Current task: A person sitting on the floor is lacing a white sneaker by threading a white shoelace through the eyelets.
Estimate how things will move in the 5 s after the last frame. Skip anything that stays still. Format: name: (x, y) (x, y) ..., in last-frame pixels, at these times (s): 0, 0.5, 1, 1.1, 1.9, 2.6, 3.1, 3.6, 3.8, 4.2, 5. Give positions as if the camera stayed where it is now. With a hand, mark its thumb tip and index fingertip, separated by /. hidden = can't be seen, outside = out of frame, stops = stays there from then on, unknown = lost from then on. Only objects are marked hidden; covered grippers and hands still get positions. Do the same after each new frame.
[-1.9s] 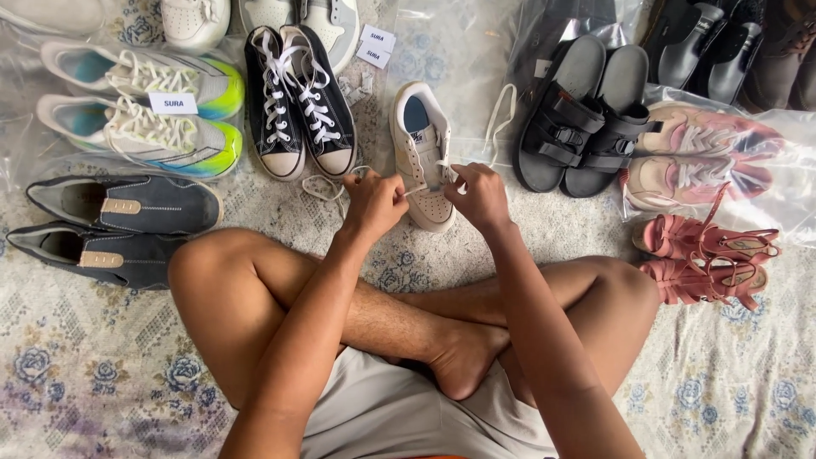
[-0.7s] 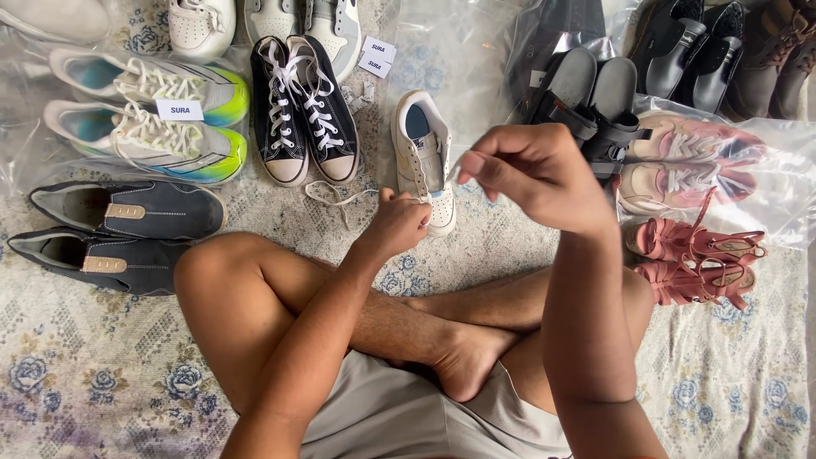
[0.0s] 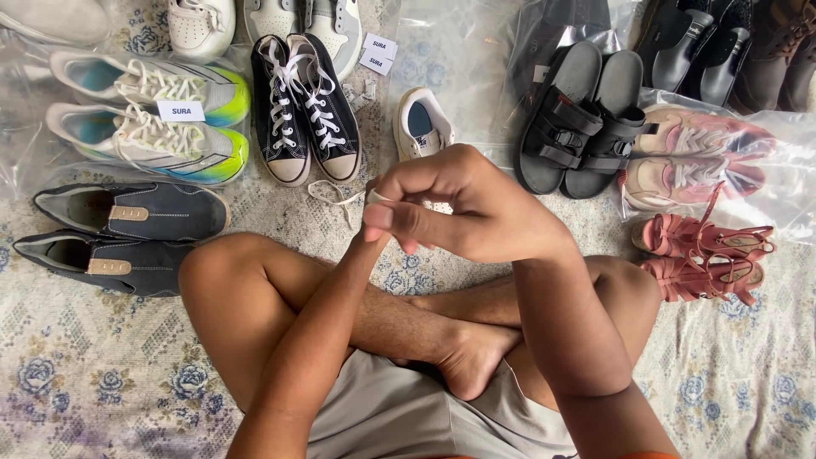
white sneaker: (423, 143) (426, 144) (435, 157) (435, 157) (435, 157) (437, 158) (437, 157) (443, 158) (440, 156) (436, 157) (432, 155)
white shoelace: (372, 195) (248, 180) (419, 181) (421, 184) (338, 192) (303, 218) (312, 226) (348, 278) (349, 263) (403, 217) (416, 200)
left hand: (438, 195)/(423, 182) (424, 181)/(418, 179) (416, 168)/(418, 169) (408, 168)/(413, 169) (111, 183)/(115, 166) unknown
right hand: (381, 217)/(382, 242) (286, 231)/(261, 185) (442, 192)/(436, 172) (439, 194)/(436, 187) (449, 205)/(448, 200) (449, 210)/(445, 202) (435, 214)/(456, 171) (452, 217)/(442, 181) (449, 215)/(440, 191) (450, 220)/(454, 218) (451, 196)/(447, 187)

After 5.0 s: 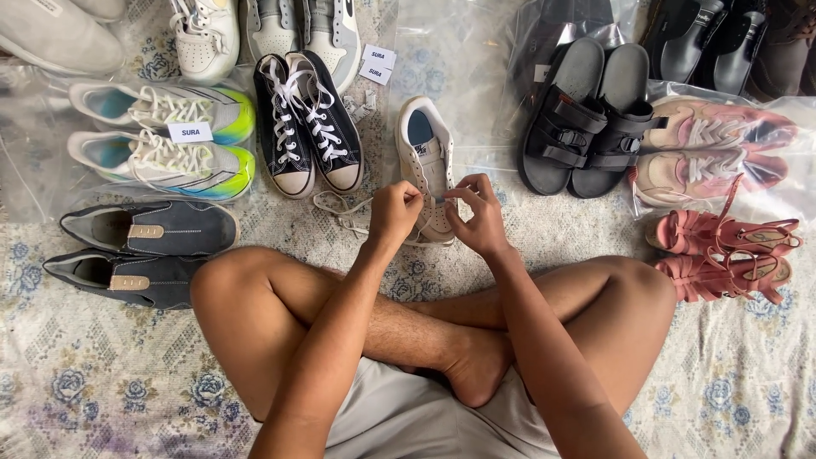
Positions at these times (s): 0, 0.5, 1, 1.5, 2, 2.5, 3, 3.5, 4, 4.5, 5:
white shoelace: (414, 210) (421, 206) (423, 208) (436, 202) (454, 192) (464, 186) (463, 187) (452, 194) (438, 198) stops
left hand: (420, 199)/(420, 199) (419, 197)/(419, 191) (424, 199)/(434, 180) (422, 201)/(431, 182) (422, 201)/(433, 180) (421, 178)/(424, 151) (413, 196)/(435, 153) (414, 202)/(436, 156) (418, 202)/(444, 162) (418, 198)/(444, 169) (428, 212)/(449, 168)
right hand: (449, 206)/(445, 197) (436, 193)/(432, 189) (436, 194)/(435, 193) (455, 191)/(459, 195) (560, 190)/(553, 196) (570, 177)/(561, 177) (589, 174)/(580, 169) (470, 204)/(470, 187) (455, 203)/(455, 197) (465, 205)/(466, 203) (460, 200)/(462, 197)

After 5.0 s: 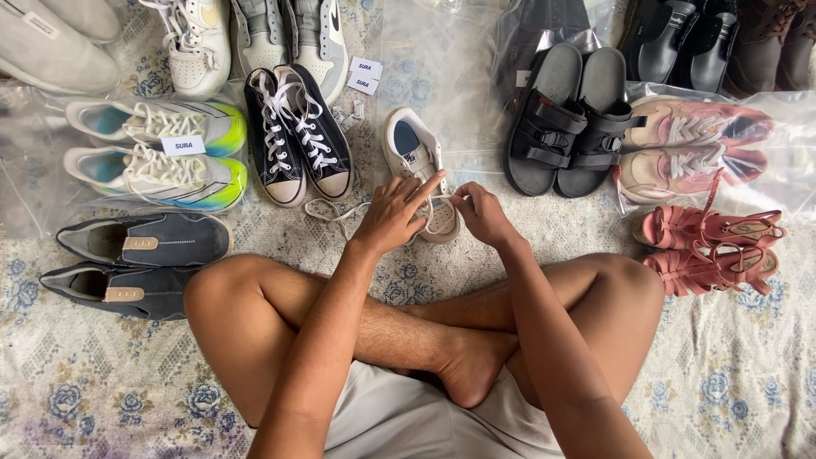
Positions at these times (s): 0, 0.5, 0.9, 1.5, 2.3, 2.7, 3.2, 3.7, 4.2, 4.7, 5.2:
white shoelace: (436, 199) (442, 190) (449, 187) (465, 186) (490, 182) (454, 191) (429, 196) (429, 196) (431, 195) (443, 191) (443, 195)
left hand: (422, 213)/(441, 169) (424, 234)/(429, 163) (422, 222)/(421, 157) (424, 218)/(428, 163) (421, 208)/(418, 180) (420, 203)/(418, 181) (413, 193)/(418, 182) stops
right hand: (454, 201)/(455, 198) (467, 194)/(468, 189) (508, 180)/(506, 181) (565, 180)/(559, 171) (551, 188)/(549, 176) (490, 200)/(492, 185) (435, 194)/(433, 190) (440, 197)/(441, 192) (450, 197)/(451, 193) (450, 207)/(458, 199) (425, 211)/(427, 214)

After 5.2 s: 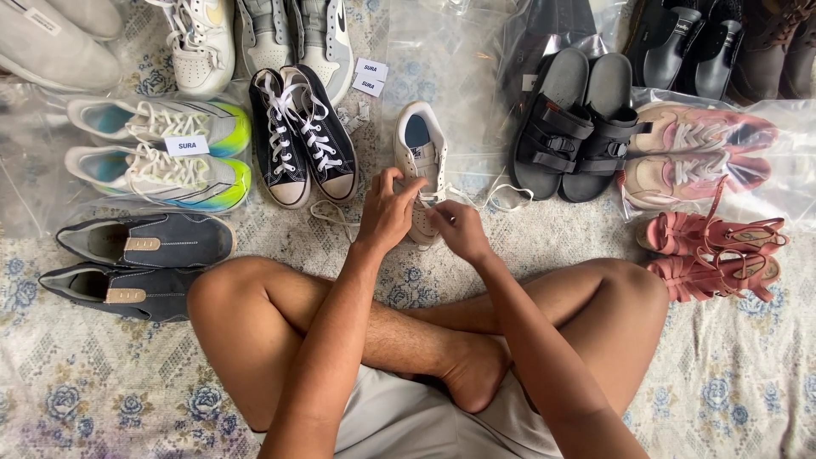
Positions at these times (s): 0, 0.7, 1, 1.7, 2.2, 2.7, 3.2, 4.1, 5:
white shoelace: (446, 198) (499, 198) (511, 193) (516, 191) (517, 186) (517, 189) (509, 195) (448, 202) (409, 202)
left hand: (410, 195)/(423, 184) (409, 196)/(423, 183) (411, 197)/(423, 182) (426, 207)/(427, 200) (421, 207)/(422, 187) (422, 207)/(424, 185) (436, 203)/(428, 201) (336, 206)/(299, 183) (433, 240)/(433, 240)
right hand: (428, 214)/(430, 217) (603, 199)/(592, 220) (648, 189)/(633, 193) (640, 190)/(638, 165) (646, 189)/(649, 155) (652, 194)/(651, 157) (635, 196)/(632, 159) (619, 193)/(606, 153) (472, 214)/(475, 212)

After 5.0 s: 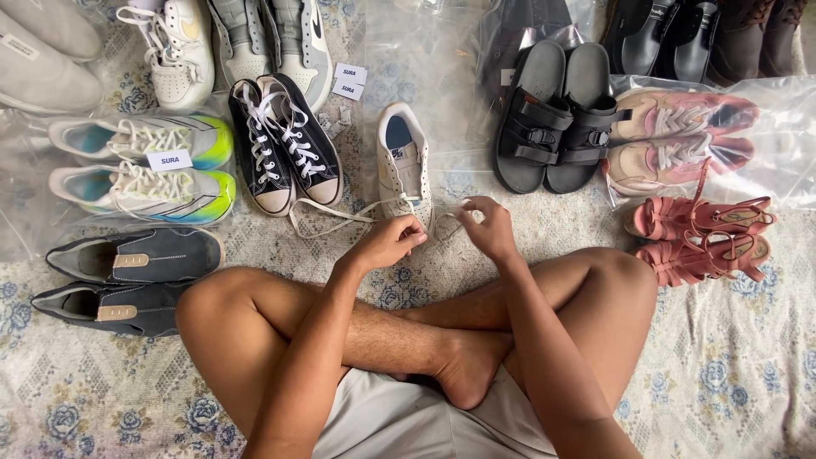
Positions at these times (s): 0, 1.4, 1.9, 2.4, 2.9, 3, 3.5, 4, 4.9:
white shoelace: (395, 204) (444, 201) (408, 209) (407, 223) (404, 216) (399, 210) (376, 217) (392, 217) (373, 215)
left hand: (420, 240)/(421, 240) (419, 220)/(410, 213) (381, 198)/(376, 217) (390, 199)/(395, 202) (380, 199)/(387, 213) (352, 186)/(365, 193) (354, 192)/(365, 205) (406, 224)/(400, 240) (297, 198)/(298, 221)
right hand: (458, 213)/(461, 211) (498, 182)/(491, 200) (445, 209)/(445, 227) (431, 219)/(430, 236) (440, 216)/(438, 231) (446, 212)/(446, 229) (433, 221)/(430, 210) (407, 235)/(402, 242) (452, 219)/(452, 231)

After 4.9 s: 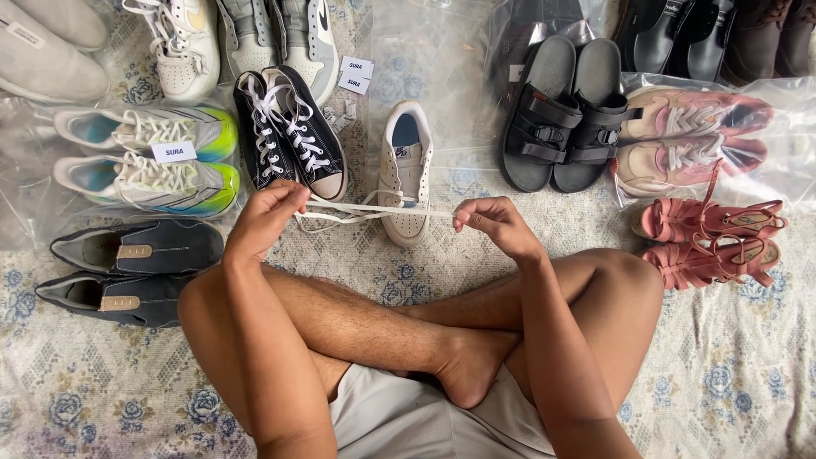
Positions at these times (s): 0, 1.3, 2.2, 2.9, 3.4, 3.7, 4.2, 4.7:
white shoelace: (380, 210) (466, 283) (429, 245) stops
left hand: (304, 192)/(305, 215) (463, 300)/(447, 309) (443, 234)/(446, 220) (433, 217)/(433, 218) (427, 215)/(428, 216) (432, 215)/(433, 216) (417, 211)/(422, 197) (415, 212)/(420, 198)
right hand: (460, 215)/(459, 227) (529, 174)/(522, 177) (442, 204)/(448, 205) (436, 203)/(434, 206) (432, 207)/(432, 212) (434, 207)/(432, 209) (438, 203)/(437, 194) (435, 203)/(434, 200)

